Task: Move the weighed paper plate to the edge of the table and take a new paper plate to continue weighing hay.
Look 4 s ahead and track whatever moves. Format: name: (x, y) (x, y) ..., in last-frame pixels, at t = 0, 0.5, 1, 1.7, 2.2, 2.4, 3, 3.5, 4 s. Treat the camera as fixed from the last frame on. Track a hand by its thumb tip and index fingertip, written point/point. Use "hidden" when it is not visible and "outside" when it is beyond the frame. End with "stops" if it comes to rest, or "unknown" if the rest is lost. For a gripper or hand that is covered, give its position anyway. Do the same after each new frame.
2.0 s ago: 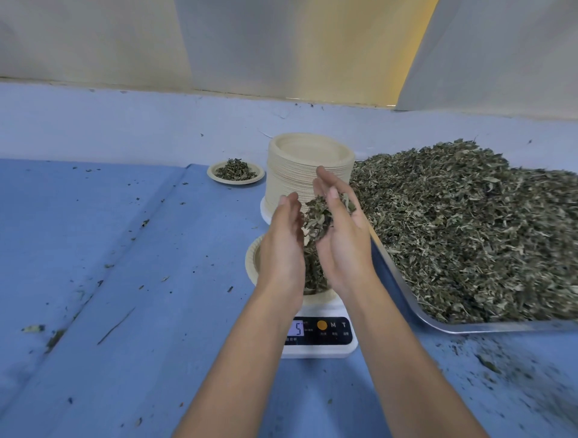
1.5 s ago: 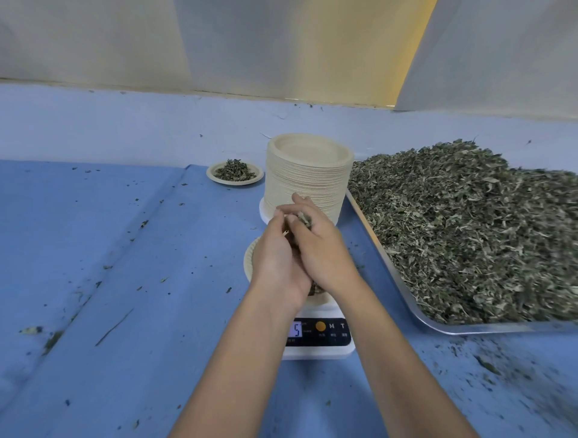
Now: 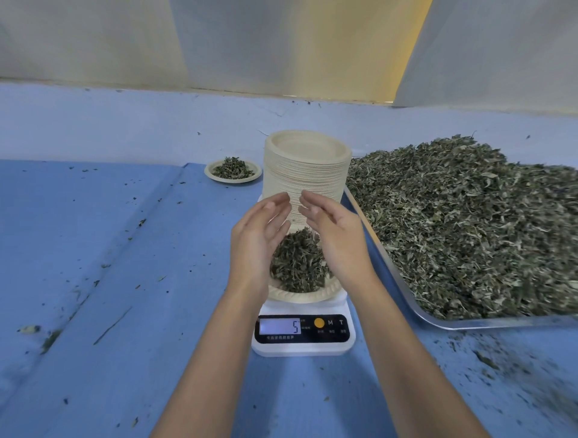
left hand: (273, 204)/(289, 194) (300, 210)/(322, 205) (408, 241)/(438, 242) (399, 252)/(426, 252) (381, 249)/(407, 247) (378, 247)/(401, 245) (380, 250)/(403, 248) (373, 244)/(397, 241) (252, 212)/(272, 204)
right hand: (314, 209)/(302, 192) (385, 233)/(371, 217) (405, 261)/(399, 270) (412, 261)/(402, 262) (414, 229)/(411, 217) (411, 236)/(407, 225) (407, 236)/(405, 233) (410, 218)/(409, 212) (303, 214)/(301, 212)

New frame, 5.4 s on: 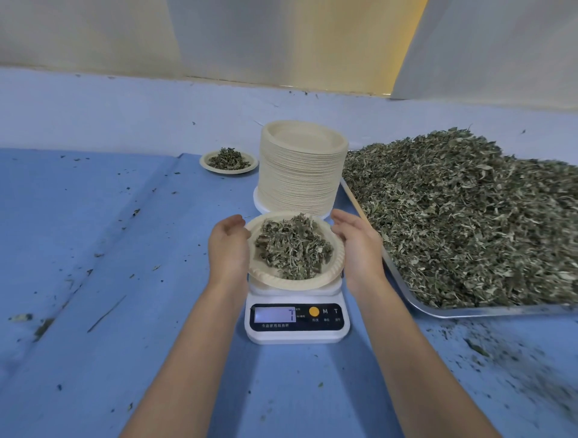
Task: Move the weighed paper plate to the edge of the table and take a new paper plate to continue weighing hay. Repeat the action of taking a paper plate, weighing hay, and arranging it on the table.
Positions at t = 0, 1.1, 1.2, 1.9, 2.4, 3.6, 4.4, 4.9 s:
paper plate with hay: (294, 250) (208, 225) (208, 225) (211, 197) (216, 190) stops
beige paper plate: (304, 138) (304, 138) (304, 138) (304, 138) (304, 138) (302, 135) (272, 122) (291, 222)
left hand: (243, 235)/(241, 216) (174, 234)/(145, 233) (187, 238)/(158, 243) (206, 224)/(207, 217) (209, 214)/(214, 207) (236, 196)/(242, 192) (221, 123)/(238, 143) (242, 214)/(255, 213)
right hand: (332, 231)/(329, 211) (270, 199)/(262, 185) (268, 199)/(259, 185) (246, 180)/(234, 173) (248, 174)/(234, 170) (293, 141)/(292, 143) (283, 152)/(270, 138) (342, 205)/(339, 192)

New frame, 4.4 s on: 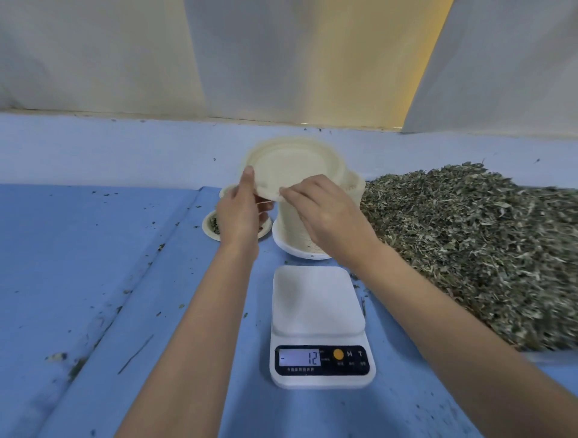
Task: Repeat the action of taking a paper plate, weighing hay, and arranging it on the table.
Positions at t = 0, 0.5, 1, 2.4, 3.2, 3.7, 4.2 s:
beige paper plate: (294, 168) (313, 263) (316, 293) stops
handful of dried hay: hidden hidden hidden hidden (447, 271) (366, 243) (306, 266)
left hand: (248, 170)/(263, 188) (266, 255)/(279, 254) (254, 267)/(261, 309) (424, 301)/(438, 325) (410, 301)/(433, 319) (316, 252)/(343, 257) (251, 237)/(276, 236)
right hand: (306, 197)/(294, 185) (364, 247)/(359, 231) (361, 267)/(361, 286) (415, 278)/(420, 281) (441, 255)/(435, 261) (373, 215)/(365, 228) (303, 248)/(302, 241)

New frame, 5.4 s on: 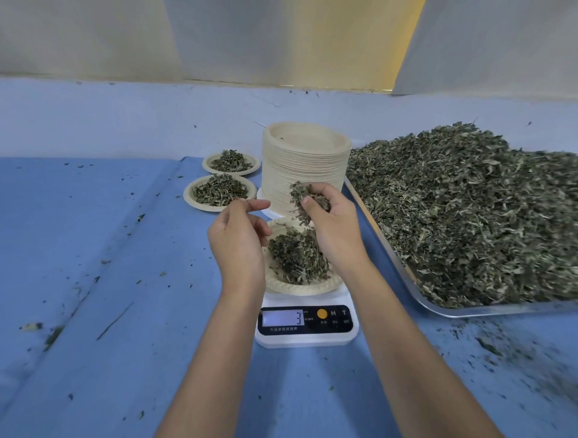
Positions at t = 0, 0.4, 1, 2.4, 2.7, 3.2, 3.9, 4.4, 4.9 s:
handful of dried hay: (307, 200) (303, 195) (295, 220) (305, 254) stops
left hand: (243, 206)/(269, 205) (259, 198)/(280, 197) (252, 208)/(268, 198) (388, 245)/(415, 244) (383, 251)/(411, 250) (361, 222)/(389, 220) (249, 197)/(269, 188) (260, 199)/(279, 193) (278, 203)/(299, 198)
right hand: (304, 195)/(297, 186) (299, 192)/(295, 183) (286, 214)/(278, 202) (400, 250)/(396, 259) (404, 241)/(398, 237) (384, 200)/(384, 196) (310, 211)/(308, 204) (349, 205)/(339, 198) (393, 239)/(384, 230)

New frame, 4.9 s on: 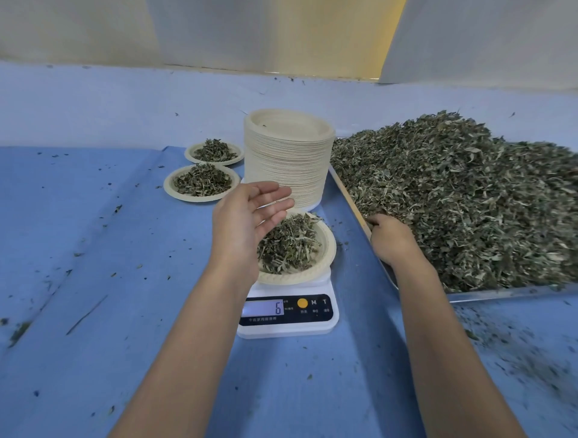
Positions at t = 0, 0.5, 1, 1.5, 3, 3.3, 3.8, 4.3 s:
left hand: (256, 191)/(277, 185) (257, 192)/(278, 188) (252, 192)/(272, 187) (251, 192)/(272, 188) (234, 190)/(256, 185) (236, 191)/(258, 186) (233, 189)/(257, 185) (257, 194)/(277, 190)
right hand: (377, 228)/(368, 219) (385, 220)/(383, 210) (387, 222)/(377, 218) (387, 224)/(375, 218) (290, 197)/(275, 184) (289, 194)/(279, 178) (305, 179)/(293, 169) (387, 206)/(372, 195)

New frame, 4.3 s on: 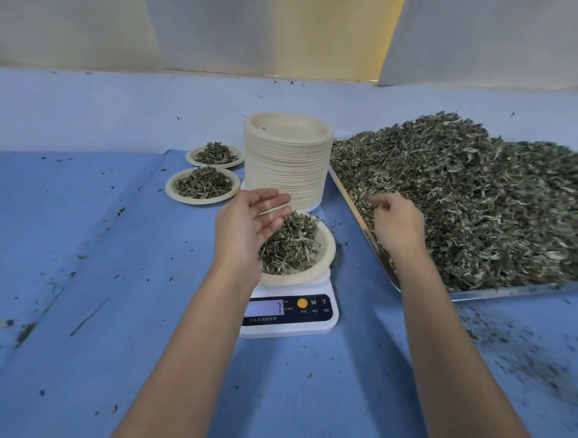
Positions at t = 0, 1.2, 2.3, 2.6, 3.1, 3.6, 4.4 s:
beige paper plate: (284, 247) (282, 246) (192, 230) (176, 237) (182, 233) (181, 232) (174, 232)
handful of dried hay: (286, 243) (282, 242) (196, 225) (181, 232) (186, 228) (185, 226) (172, 226)
left hand: (257, 196)/(276, 192) (214, 211)/(223, 197) (142, 246)/(118, 233) (133, 254)/(106, 242) (173, 233)/(132, 233) (176, 227)/(138, 226) (224, 199)/(239, 189)
right hand: (386, 206)/(371, 195) (331, 209)/(324, 204) (298, 204)/(293, 194) (298, 206)/(291, 196) (299, 208)/(290, 197) (297, 210)/(289, 200) (276, 134)/(280, 136)

